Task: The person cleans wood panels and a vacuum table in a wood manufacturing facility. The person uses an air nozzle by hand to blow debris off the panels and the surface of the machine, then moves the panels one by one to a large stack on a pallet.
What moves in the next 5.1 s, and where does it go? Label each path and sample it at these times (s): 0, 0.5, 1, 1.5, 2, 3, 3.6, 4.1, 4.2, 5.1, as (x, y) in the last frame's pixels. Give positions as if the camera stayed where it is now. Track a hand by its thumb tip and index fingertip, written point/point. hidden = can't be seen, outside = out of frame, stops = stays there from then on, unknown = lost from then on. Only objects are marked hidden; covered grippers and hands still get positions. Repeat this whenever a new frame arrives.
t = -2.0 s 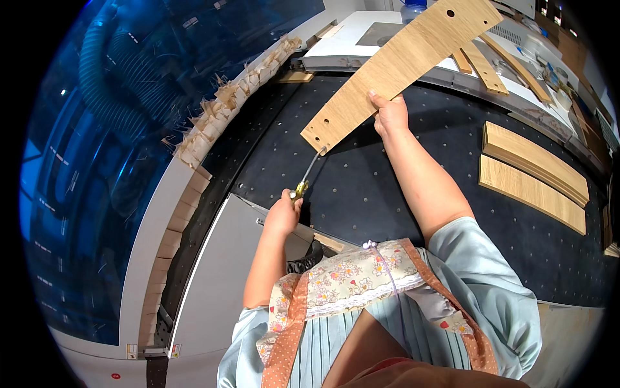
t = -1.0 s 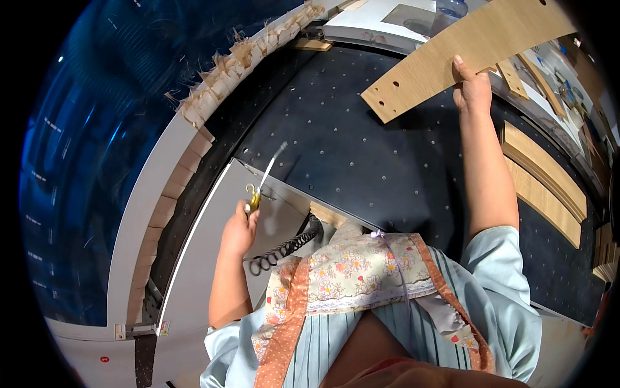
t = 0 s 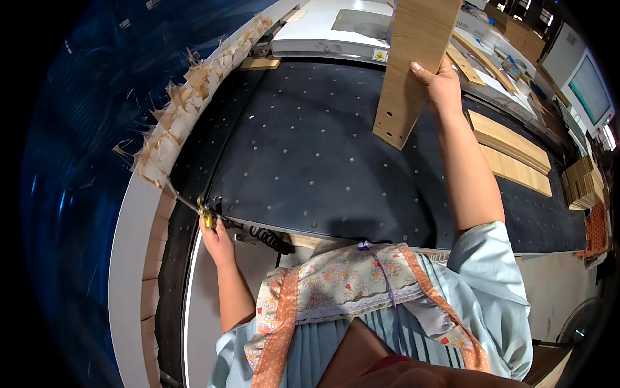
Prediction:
drilled wood panel: (415, 50) (413, 56) (401, 60) (539, 188) outside outside outside outside outside outside
left hand: (217, 220)/(204, 211) (275, 237)/(257, 223) (327, 233)/(319, 212) (393, 207)/(414, 198) (428, 263)/(452, 269) (447, 294)/(460, 302) (440, 354)/(444, 363) outside/(416, 386) outside outside
right hand: (413, 63)/(418, 52) (407, 75)/(411, 65) (389, 106)/(391, 94) (519, 212)/(526, 212) outside outside/(356, 387) (347, 385)/(348, 380) outside/(350, 386) outside outside

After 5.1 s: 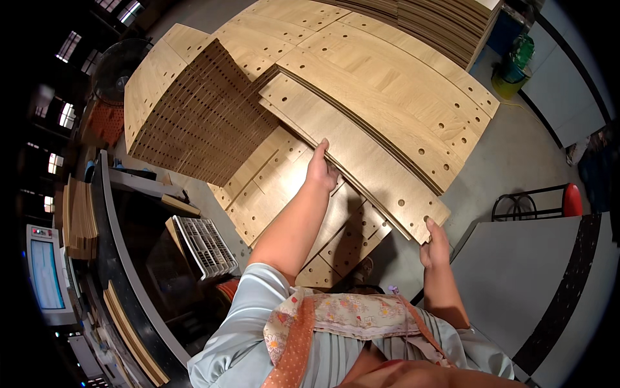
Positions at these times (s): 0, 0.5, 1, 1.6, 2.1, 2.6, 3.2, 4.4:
drilled wood panel: (355, 153) (347, 139) (341, 135) (346, 139) (349, 140) (357, 146) (363, 146) (363, 146)
small bundle of drilled wood panels: (344, 172) (337, 160) (327, 156) (334, 162) (340, 161) hidden hidden hidden
left hand: (323, 140)/(330, 145) (326, 121)/(328, 127) (315, 120)/(321, 127) (304, 113)/(313, 119) (323, 133)/(333, 142) (333, 149)/(349, 147) (332, 149)/(350, 142) (334, 147)/(343, 147)
right hand: (427, 219)/(424, 208) (414, 207)/(417, 198) (414, 209)/(417, 198) (423, 207)/(417, 200) (425, 207)/(414, 203) (396, 233)/(403, 209) (376, 225)/(409, 206) (465, 160)/(460, 158)

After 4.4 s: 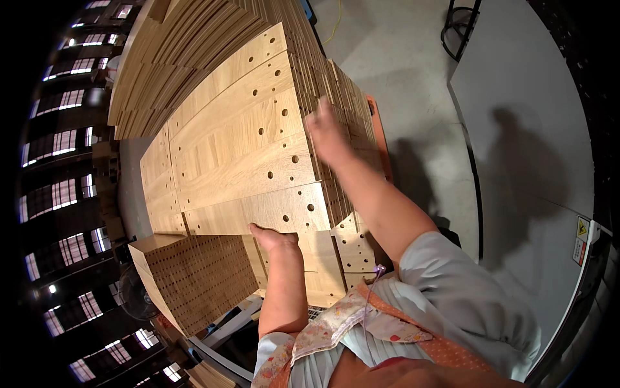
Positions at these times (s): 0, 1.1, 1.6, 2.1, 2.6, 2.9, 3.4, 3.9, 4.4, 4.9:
right hand: (317, 111)/(330, 98) (337, 82)/(346, 88) (334, 60)/(337, 69) (318, 72)/(333, 71) (322, 57)/(333, 53) (324, 75)/(336, 73) (342, 103)/(347, 104) (346, 135)/(355, 128) (386, 120)/(378, 117) (378, 128)/(368, 141)

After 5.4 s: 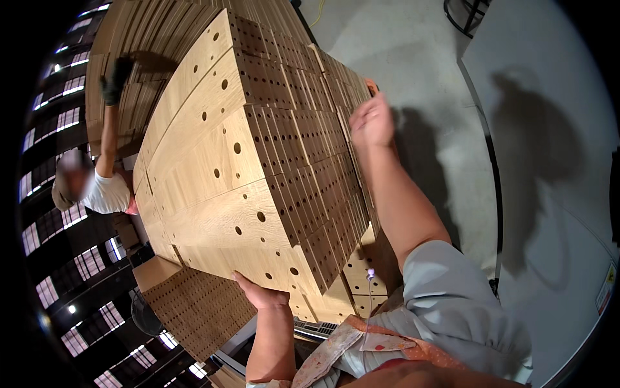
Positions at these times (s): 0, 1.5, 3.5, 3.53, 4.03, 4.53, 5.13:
left hand: (235, 270)/(246, 249) (237, 272)/(251, 251) (244, 273)/(258, 252) (244, 273)/(258, 252) (244, 271)/(261, 250) (246, 267)/(264, 246) (246, 262)/(260, 241)
right hand: (377, 93)/(364, 113) (331, 31)/(322, 55) (218, 22)/(221, 25) (219, 19)/(222, 21) (219, 27)/(223, 9) (219, 45)/(232, 14) (257, 144)/(265, 84)

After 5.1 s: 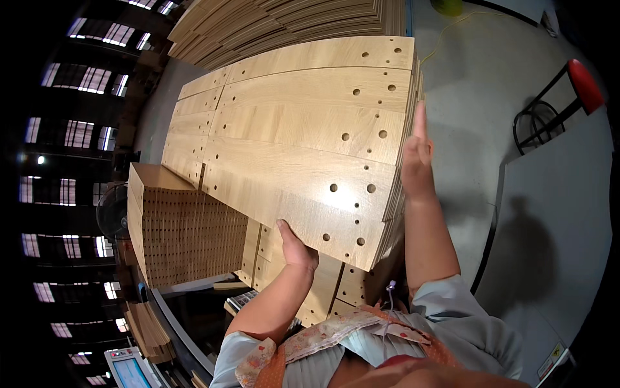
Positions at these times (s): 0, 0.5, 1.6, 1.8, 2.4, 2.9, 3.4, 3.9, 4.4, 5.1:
left hand: (279, 220)/(295, 210) (277, 210)/(295, 198) (275, 211)/(292, 199) (300, 218)/(318, 212) (315, 214)/(328, 208) (306, 359)/(319, 354) outside outside outside outside
right hand: (410, 141)/(415, 108) (389, 202)/(408, 165) (417, 210)/(410, 198) (411, 203)/(406, 189) (404, 188)/(408, 180) (378, 327)/(379, 327) outside/(265, 384) outside outside outside

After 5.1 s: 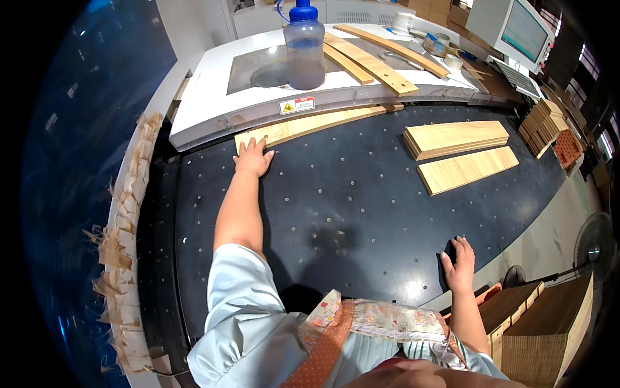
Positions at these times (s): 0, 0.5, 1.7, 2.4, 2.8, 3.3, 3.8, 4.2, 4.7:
drilled wood panel: (315, 122) (319, 127) (305, 272) stops
plain undrilled wood panel: (459, 135) (459, 135) (461, 131) (267, 152) (247, 147) (242, 142) (251, 139) (259, 127) (293, 143)
left hand: (271, 152)/(263, 138) (260, 156)/(251, 153) (438, 151)/(431, 129) (242, 181)/(245, 162) (260, 152)/(263, 144) (243, 144)/(238, 146) (234, 144)/(230, 142) (230, 138)/(226, 134) (315, 272)/(324, 229)
right hand: (443, 255)/(455, 242) (441, 257)/(453, 244) (469, 242)/(481, 226) (479, 233)/(486, 221) (482, 236)/(489, 226) (485, 239)/(491, 229) (476, 238)/(485, 229) (471, 236)/(479, 228) (466, 237)/(477, 226)

